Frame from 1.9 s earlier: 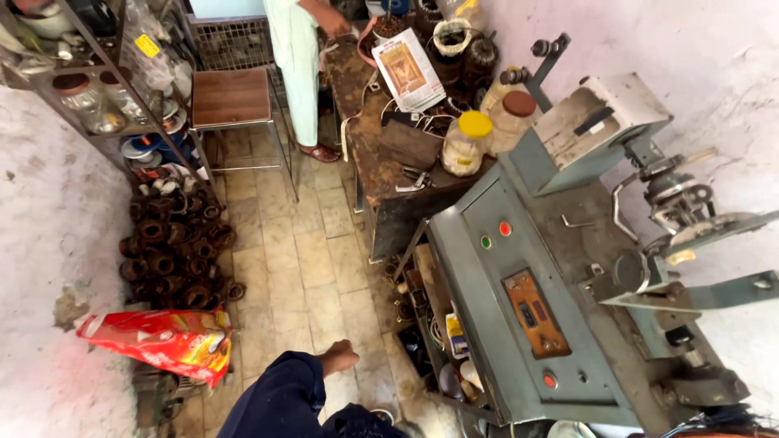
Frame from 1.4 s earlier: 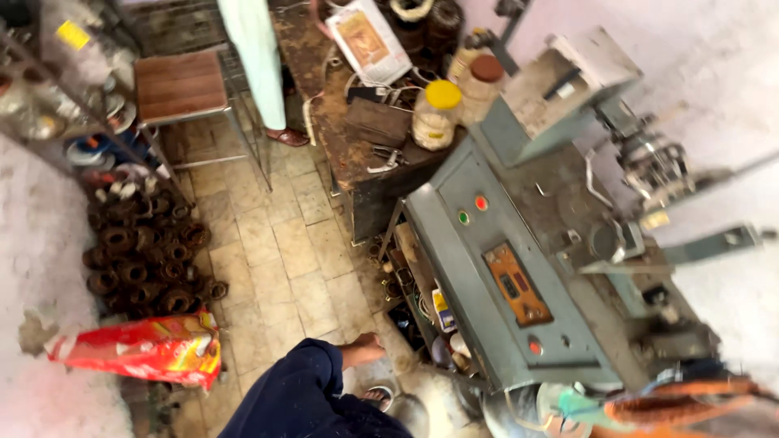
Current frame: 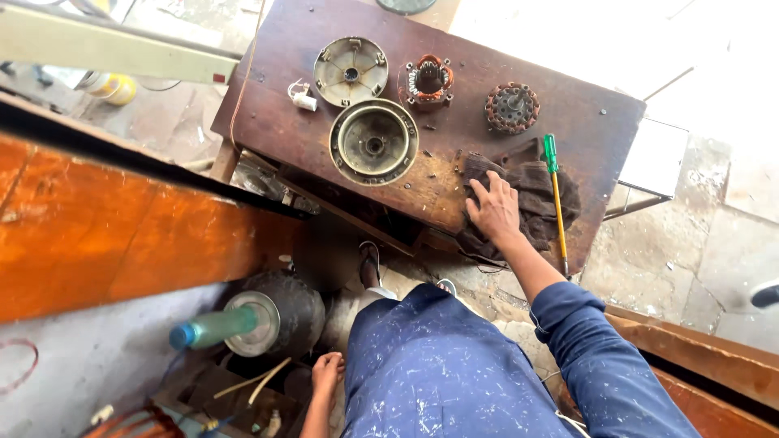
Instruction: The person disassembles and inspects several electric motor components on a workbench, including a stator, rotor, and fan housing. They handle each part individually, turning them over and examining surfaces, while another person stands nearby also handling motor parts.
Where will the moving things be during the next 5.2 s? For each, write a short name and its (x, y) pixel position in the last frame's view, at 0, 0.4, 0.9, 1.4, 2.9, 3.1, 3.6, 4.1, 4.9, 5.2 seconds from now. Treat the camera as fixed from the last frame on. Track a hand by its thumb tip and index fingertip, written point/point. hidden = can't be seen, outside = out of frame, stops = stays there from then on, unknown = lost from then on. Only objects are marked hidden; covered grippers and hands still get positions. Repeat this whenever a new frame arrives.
cream round fan motor housing with wide rim: (374, 142) (374, 142) (373, 145) (374, 150) (366, 119) (350, 127) (355, 163) (355, 153) (467, 211) (505, 222)
small dark screw: hidden hidden hidden hidden hidden hidden (412, 149) (404, 140) (512, 217) (566, 246)
left hand: (340, 346)/(342, 345) (305, 279)/(304, 280) (315, 244)/(314, 245) (315, 248)/(311, 245) (344, 115)/(352, 102) (321, 123)/(335, 116) (332, 169)/(341, 154) (337, 151)/(348, 139) (463, 210)/(463, 198) (500, 221)/(498, 213)
right hand: (471, 199)/(474, 178) (455, 178)/(463, 162) (407, 164)/(404, 162) (403, 171)/(402, 163) (456, 151)/(465, 145) (459, 154)/(465, 148) (424, 151)/(427, 144) (404, 147)/(411, 138) (509, 219)/(516, 212) (561, 240)/(564, 238)

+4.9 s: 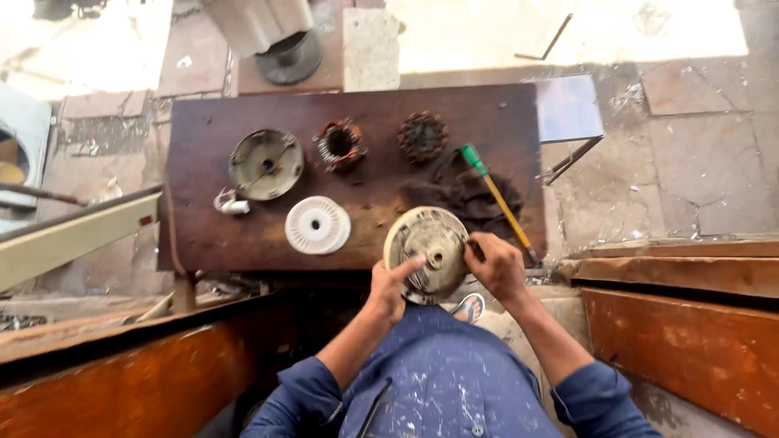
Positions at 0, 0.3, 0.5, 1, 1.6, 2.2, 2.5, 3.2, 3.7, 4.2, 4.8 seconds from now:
cream round fan motor housing with wide rim: (427, 253) (467, 245) (465, 236) (460, 221) (482, 249) (479, 277) (473, 282) (462, 279) (406, 211) (350, 215) (274, 220)
small dark screw: (469, 243) (528, 244) (531, 252) (498, 266) hidden hidden hidden hidden hidden hidden hidden
left hand: (421, 259)/(418, 244) (460, 250)/(456, 240) (457, 233)/(455, 230) (453, 218)/(457, 213) (460, 267)/(453, 259) (453, 284)/(446, 279) (449, 287)/(441, 282) (434, 289)/(426, 286) (390, 224)/(394, 210) (325, 229)/(329, 212) (257, 241)/(258, 221)
right hand: (466, 247)/(470, 237) (521, 242)/(523, 237) (532, 244)/(533, 242) (512, 261)/(514, 256) (503, 231)/(491, 222) (512, 256)/(493, 251) (513, 251)/(499, 240) (473, 270)/(462, 265) (472, 207)/(475, 202) (461, 205)/(462, 197) (396, 211)/(397, 205)

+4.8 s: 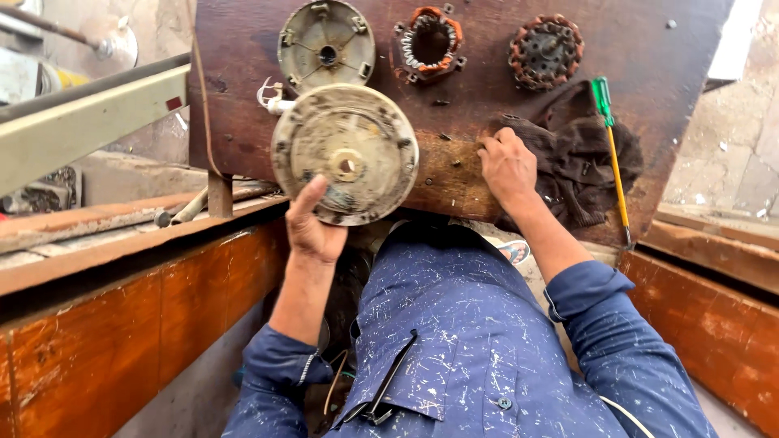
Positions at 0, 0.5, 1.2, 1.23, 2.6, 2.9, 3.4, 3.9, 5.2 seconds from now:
cream round fan motor housing with wide rim: (344, 155) (403, 158) (466, 163) (467, 164) (441, 168) (410, 168) (394, 181) (350, 192) (318, 194)
small dark screw: hidden (473, 136) (516, 149) (517, 150) (560, 169) (589, 168) (589, 165) (487, 156) hidden
left hand: (323, 183)/(321, 150) (387, 187)/(383, 155) (445, 190)/(436, 149) (446, 190)/(437, 149) (430, 178)/(418, 153) (399, 179)/(389, 155) (385, 194)/(376, 170) (348, 205)/(340, 184) (324, 209)/(315, 191)
right hand: (480, 152)/(484, 144) (481, 148)/(482, 132) (523, 160)/(525, 143) (524, 161)/(524, 145) (558, 168)/(559, 166) (596, 174)/(597, 166) (589, 162)/(598, 160) (488, 159)/(490, 146) (433, 189)/(426, 177)

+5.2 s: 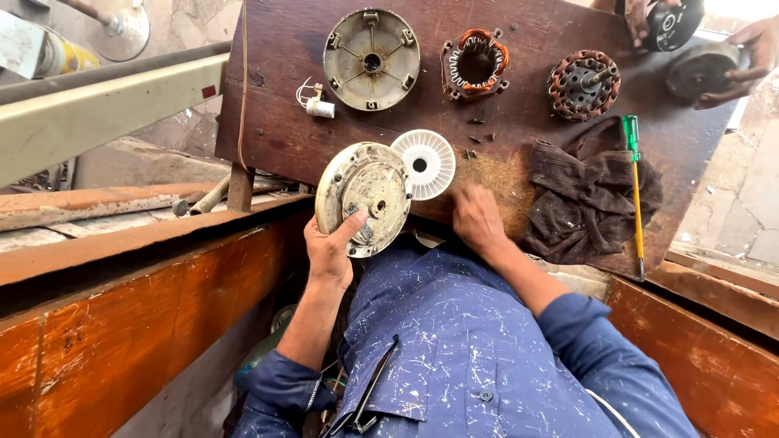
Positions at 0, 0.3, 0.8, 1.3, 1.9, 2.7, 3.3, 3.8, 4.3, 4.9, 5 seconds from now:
cream round fan motor housing with wide rim: (364, 200) (388, 206) (477, 216) (556, 269) (563, 260) (501, 147) stops
small grey metal motor cup: (702, 71) (702, 71) (702, 71) (702, 71) (702, 71) (702, 71) (702, 71) (743, 114) (701, 274) (668, 296) (664, 298)
small rotor with steel shaft: hidden hidden hidden hidden hidden hidden hidden (748, 83) (657, 247) (627, 272) (620, 274)
left hand: (363, 214)/(354, 195) (385, 225)/(379, 201) (469, 247)/(457, 233) (519, 293)/(516, 288) (521, 282)/(528, 271) (499, 234)/(470, 197) (476, 159)/(457, 123) (472, 157)/(458, 128) (559, 236)/(566, 198) (631, 301)/(639, 260) (630, 298)/(631, 266)
right hand: (460, 205)/(454, 192) (471, 168)/(462, 154) (531, 168)/(529, 159) (550, 236)/(542, 229) (599, 228)/(587, 205) (531, 162)/(523, 159) (695, 89)/(761, 90) (761, 116)/(740, 106) (703, 302)/(691, 236) (652, 327)/(671, 254) (648, 332)/(669, 257)

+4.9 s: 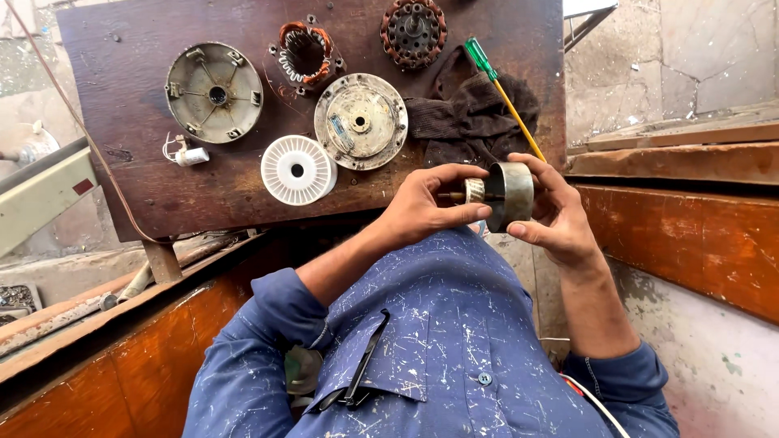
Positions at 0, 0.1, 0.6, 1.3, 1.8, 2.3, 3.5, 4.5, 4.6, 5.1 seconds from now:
small grey metal motor cup: (510, 197) (507, 200) (495, 192) (464, 193) (477, 183) (492, 184) (572, 146) (534, 68) (530, 68) (544, 61)
small rotor with steel shaft: (475, 191) (472, 195) (460, 198) (453, 196) (450, 187) (460, 183) hidden hidden hidden hidden
left hand: (482, 216)/(486, 174) (481, 213)/(484, 182) (460, 204)/(469, 196) (454, 200)/(465, 190) (453, 196)/(465, 187) (465, 196)/(472, 172) (394, 142)/(373, 107) (368, 134)/(345, 102) (368, 134)/(345, 103) (353, 130)/(338, 101)
right hand: (512, 231)/(512, 156) (511, 236)/(511, 160) (517, 228)/(506, 155) (482, 228)/(479, 156) (482, 220)/(479, 153) (497, 214)/(497, 148) (562, 151)/(537, 135) (511, 80)/(560, 54) (505, 84)/(557, 55) (436, 145)/(439, 127)

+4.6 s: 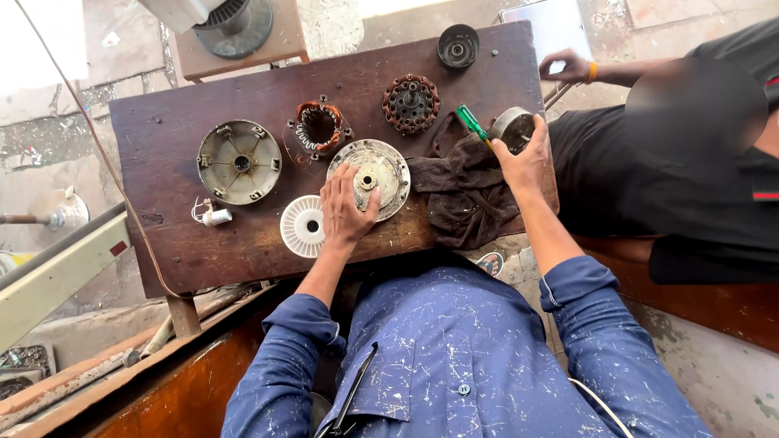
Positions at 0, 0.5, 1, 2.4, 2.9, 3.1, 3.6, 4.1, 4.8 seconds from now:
cream round fan motor housing with wide rim: (369, 180) (369, 180) (368, 174) (458, 181) stops
left hand: (375, 190)/(354, 164) (362, 187)/(348, 163) (351, 185)/(342, 162) (343, 183)/(324, 161) (337, 186)/(321, 161) (313, 192)/(299, 167) (307, 195)/(298, 173) stops
right hand: (496, 140)/(539, 115) (437, 197)/(438, 181) (378, 225)/(368, 177) (492, 215)/(492, 202) (371, 199)/(371, 176) (368, 195)/(369, 174) (359, 190)/(358, 181) (355, 191)/(355, 182) (341, 189)/(339, 180)

